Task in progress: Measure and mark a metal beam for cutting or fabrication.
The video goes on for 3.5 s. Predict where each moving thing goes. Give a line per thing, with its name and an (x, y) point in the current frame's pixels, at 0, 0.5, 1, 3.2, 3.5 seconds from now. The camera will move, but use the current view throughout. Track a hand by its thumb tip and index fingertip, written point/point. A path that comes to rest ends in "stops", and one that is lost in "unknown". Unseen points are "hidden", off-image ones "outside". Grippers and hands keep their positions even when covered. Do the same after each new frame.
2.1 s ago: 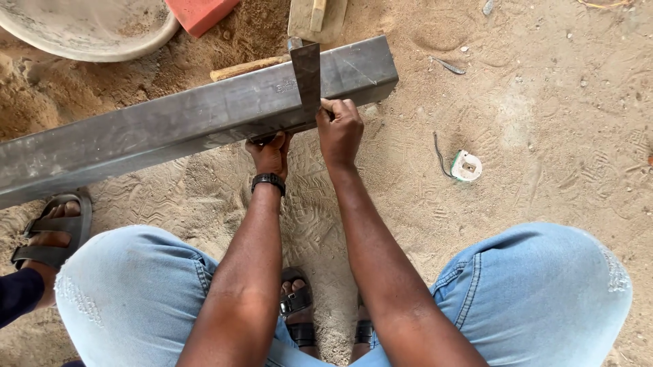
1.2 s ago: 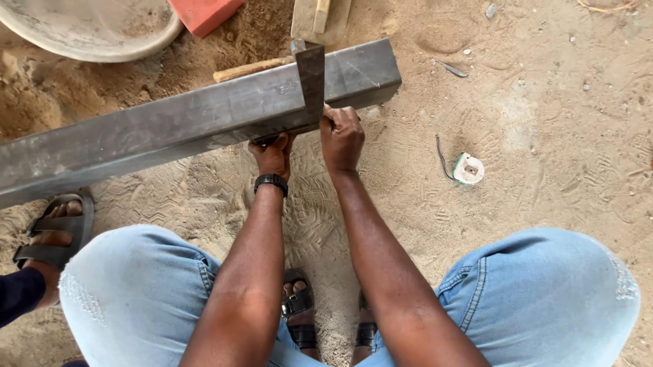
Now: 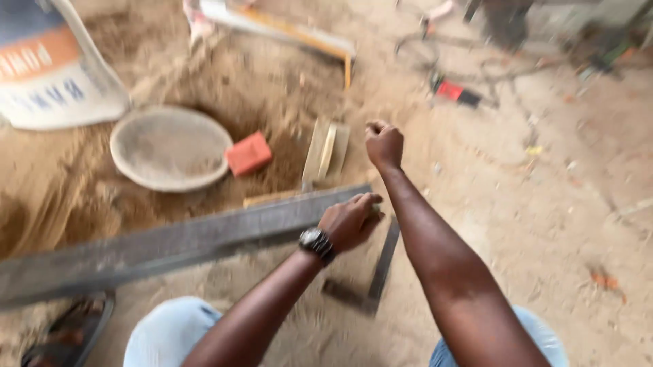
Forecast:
small marking tool: (370, 126) (364, 72) hidden hidden hidden
left hand: (381, 217)/(377, 202) (389, 255)/(402, 222) (269, 132)/(260, 125) (252, 202)/(237, 188) outside
right hand: (373, 122)/(373, 118) (359, 74)/(362, 66) (225, 272)/(202, 242) (506, 20)/(500, 42) (572, 212)/(558, 209)

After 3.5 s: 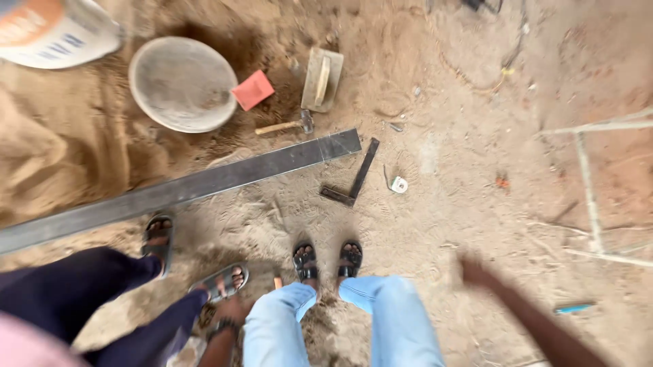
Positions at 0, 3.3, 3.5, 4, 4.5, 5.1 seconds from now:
red and black angle grinder: hidden (366, 147) (356, 161) (379, 121) (432, 173) (476, 203)
right hand: (441, 249)/(443, 239) (367, 178)/(400, 119) (372, 219)/(362, 137) (375, 147)/(389, 131) (398, 157)/(390, 134) (447, 194)/(448, 182)

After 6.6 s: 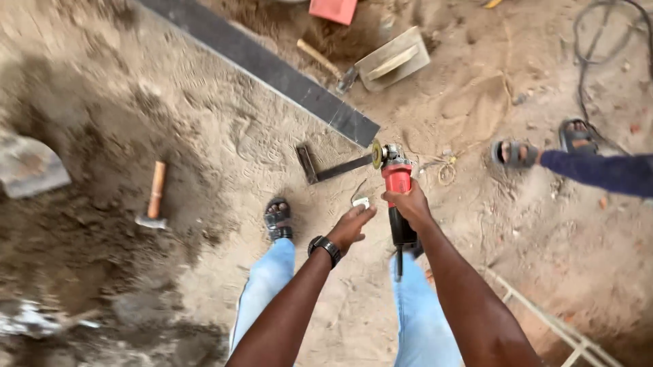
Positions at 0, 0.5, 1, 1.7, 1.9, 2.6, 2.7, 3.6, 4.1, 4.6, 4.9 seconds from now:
red and black angle grinder: (399, 183) (377, 168) (379, 166) (384, 166) (385, 165) (386, 165) (386, 164) (387, 165) (387, 163) (387, 158) (384, 156)
left hand: (372, 207)/(364, 207) (380, 169)/(370, 166) (382, 171)/(373, 165) (385, 171)/(377, 166) (387, 171)/(379, 165) (388, 171)/(381, 168) (387, 170)/(381, 167) (387, 168)/(384, 168) (387, 167)/(382, 165) (387, 161)/(380, 157) (385, 159)/(379, 159)
right hand: (384, 195)/(397, 184) (369, 177)/(379, 168) (377, 179)/(385, 169) (384, 180)/(394, 167) (386, 180)/(395, 167) (381, 177)/(393, 165) (382, 176)/(393, 165) (388, 179)/(393, 171) (387, 176)/(393, 167) (388, 170)/(393, 163) (380, 169)/(389, 160)

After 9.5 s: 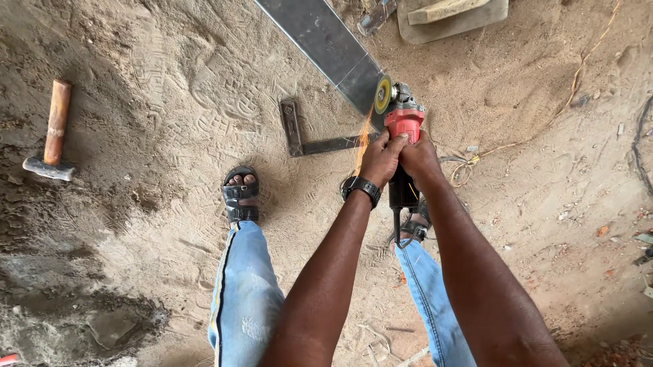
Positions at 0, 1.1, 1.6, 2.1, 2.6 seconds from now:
left hand: (406, 135)/(398, 127) (407, 136)/(394, 126) (408, 138)/(396, 127) (409, 136)/(396, 127) (418, 143)/(395, 133)

